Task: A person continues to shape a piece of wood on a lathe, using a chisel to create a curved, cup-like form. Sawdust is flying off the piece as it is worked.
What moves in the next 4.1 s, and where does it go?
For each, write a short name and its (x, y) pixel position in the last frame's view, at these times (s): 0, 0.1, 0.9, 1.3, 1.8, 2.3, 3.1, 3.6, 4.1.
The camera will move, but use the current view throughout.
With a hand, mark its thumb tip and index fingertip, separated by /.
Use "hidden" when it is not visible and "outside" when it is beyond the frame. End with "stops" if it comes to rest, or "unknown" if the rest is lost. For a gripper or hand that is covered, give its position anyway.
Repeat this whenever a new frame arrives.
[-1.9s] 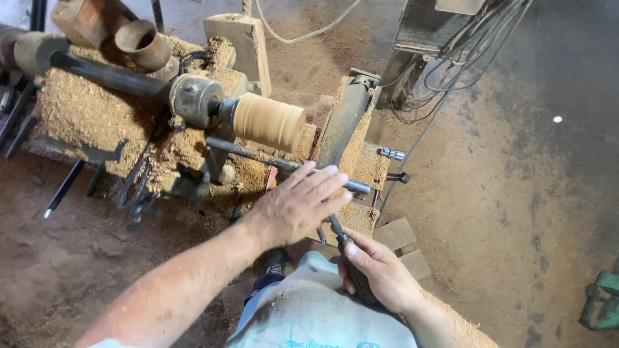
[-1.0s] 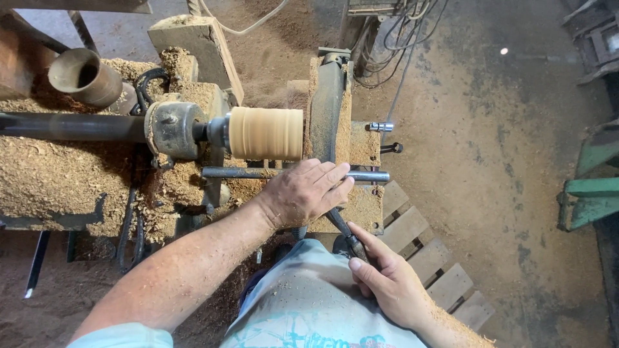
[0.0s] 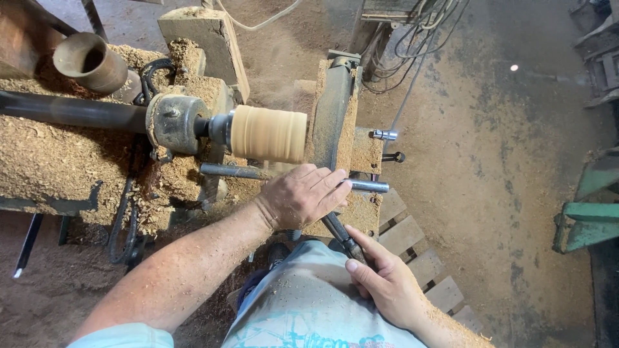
right hand: (350, 264)/(345, 227) (350, 263)/(346, 226) (339, 267)/(338, 229) (339, 267)/(339, 228) (344, 264)/(342, 227) (349, 260)/(343, 222) (335, 264)/(333, 227) (336, 265)/(336, 227) (341, 262)/(337, 226)

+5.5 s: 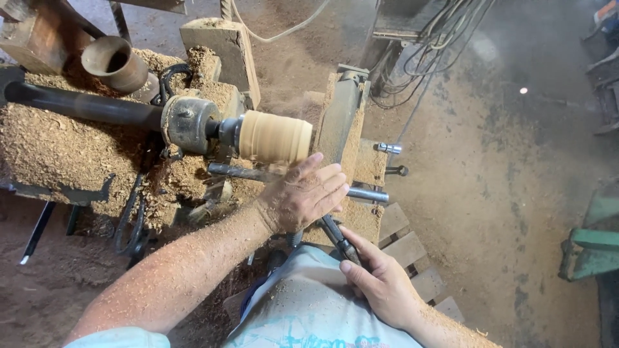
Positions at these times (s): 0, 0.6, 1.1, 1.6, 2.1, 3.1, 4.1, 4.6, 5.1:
dark-handled woodturning chisel: (337, 237) (335, 239) (332, 243) (329, 245) (334, 240) (335, 239) (325, 245) (326, 244) (330, 238)
left hand: (347, 206)/(351, 183) (343, 205)/(351, 186) (343, 211)/(351, 190) (342, 216)/(346, 194) (340, 212)/(349, 191) (341, 206)/(347, 188) (339, 218)/(343, 191) (335, 215)/(343, 191) (335, 210)/(343, 186)
right hand: (345, 265)/(340, 228) (336, 266)/(335, 230) (330, 269)/(332, 232) (326, 271)/(330, 234) (335, 269)/(336, 231) (337, 265)/(335, 229) (323, 271)/(325, 233) (323, 270)/(325, 230) (331, 265)/(329, 227)

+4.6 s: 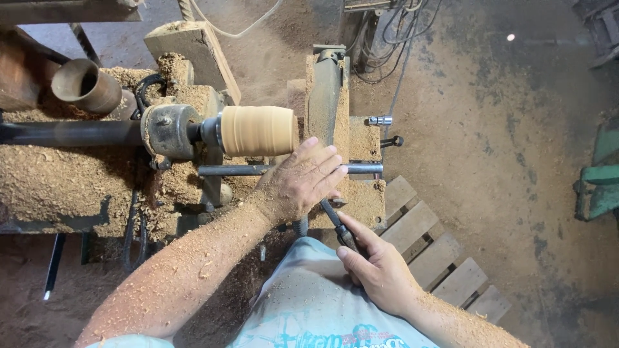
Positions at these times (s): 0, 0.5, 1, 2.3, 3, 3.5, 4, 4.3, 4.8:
left hand: (342, 195)/(345, 170) (341, 191)/(345, 165) (339, 185)/(337, 166) (340, 187)/(333, 164) (337, 192)/(335, 167) (336, 198)/(333, 168) (331, 195)/(328, 172) (329, 196)/(326, 174) (327, 193)/(322, 173)
right hand: (340, 251)/(335, 212) (348, 245)/(339, 209) (348, 241)/(335, 208) (344, 236)/(337, 203) (340, 239)/(334, 206) (338, 249)/(332, 212) stops

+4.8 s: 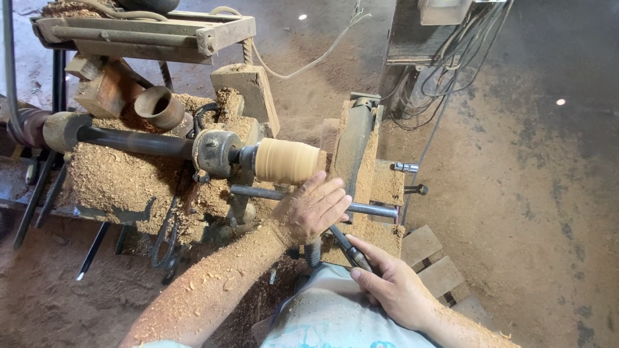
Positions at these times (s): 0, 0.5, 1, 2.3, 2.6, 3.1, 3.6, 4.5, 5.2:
dark-handled woodturning chisel: (347, 246) (349, 247) (349, 248) (337, 254) (339, 254) (341, 253) stops
right hand: (353, 271)/(345, 237) (354, 272)/(344, 237) (353, 271)/(345, 236) (336, 281)/(336, 243) (337, 282)/(338, 242) (341, 281)/(338, 242) (344, 279)/(340, 244) stops

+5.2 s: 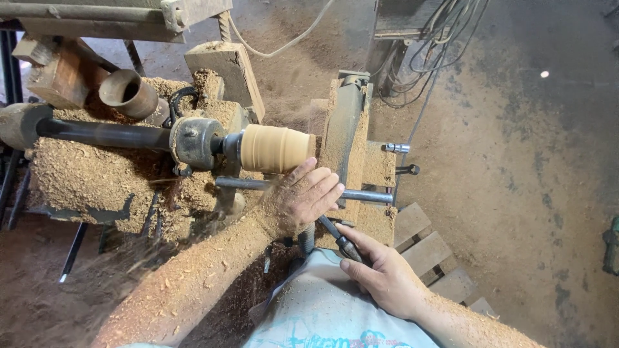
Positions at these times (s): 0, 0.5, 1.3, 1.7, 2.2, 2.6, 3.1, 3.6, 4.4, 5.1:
right hand: (343, 263)/(333, 227) (341, 263)/(332, 227) (339, 263)/(332, 227) (338, 265)/(332, 228) (336, 266)/(333, 226) (341, 267)/(336, 227) (340, 266)/(337, 228) (333, 272)/(334, 231) (334, 272)/(334, 231) (339, 266)/(336, 227)

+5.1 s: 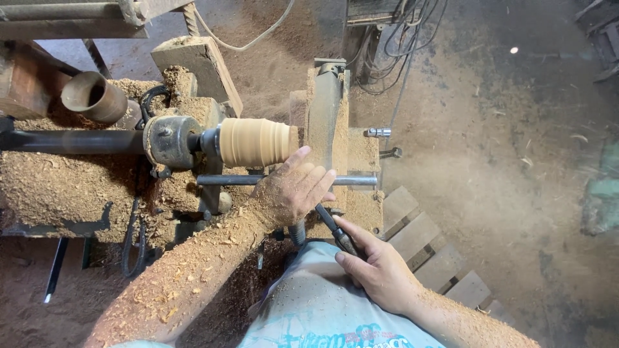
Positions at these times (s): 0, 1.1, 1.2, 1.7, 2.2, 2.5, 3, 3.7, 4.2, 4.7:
dark-handled woodturning chisel: (336, 230) (333, 228) (332, 228) (333, 229) (342, 222) (288, 217) (255, 256) (242, 231) (243, 233) (242, 236)
left hand: (337, 196)/(333, 173) (337, 195)/(333, 170) (337, 196)/(334, 171) (337, 195)/(338, 170) (311, 243)/(324, 221) (306, 235)/(319, 217) (281, 271)/(279, 278) (251, 254)/(265, 248) (251, 264)/(235, 235) (250, 264)/(236, 240)
right hand: (339, 255)/(332, 217) (337, 255)/(330, 217) (335, 255)/(330, 216) (332, 253)/(330, 215) (336, 258)/(349, 215) (298, 270)/(295, 214) (263, 248)/(232, 247) (229, 219)/(228, 230) (226, 223)/(215, 225) (233, 221)/(215, 226)

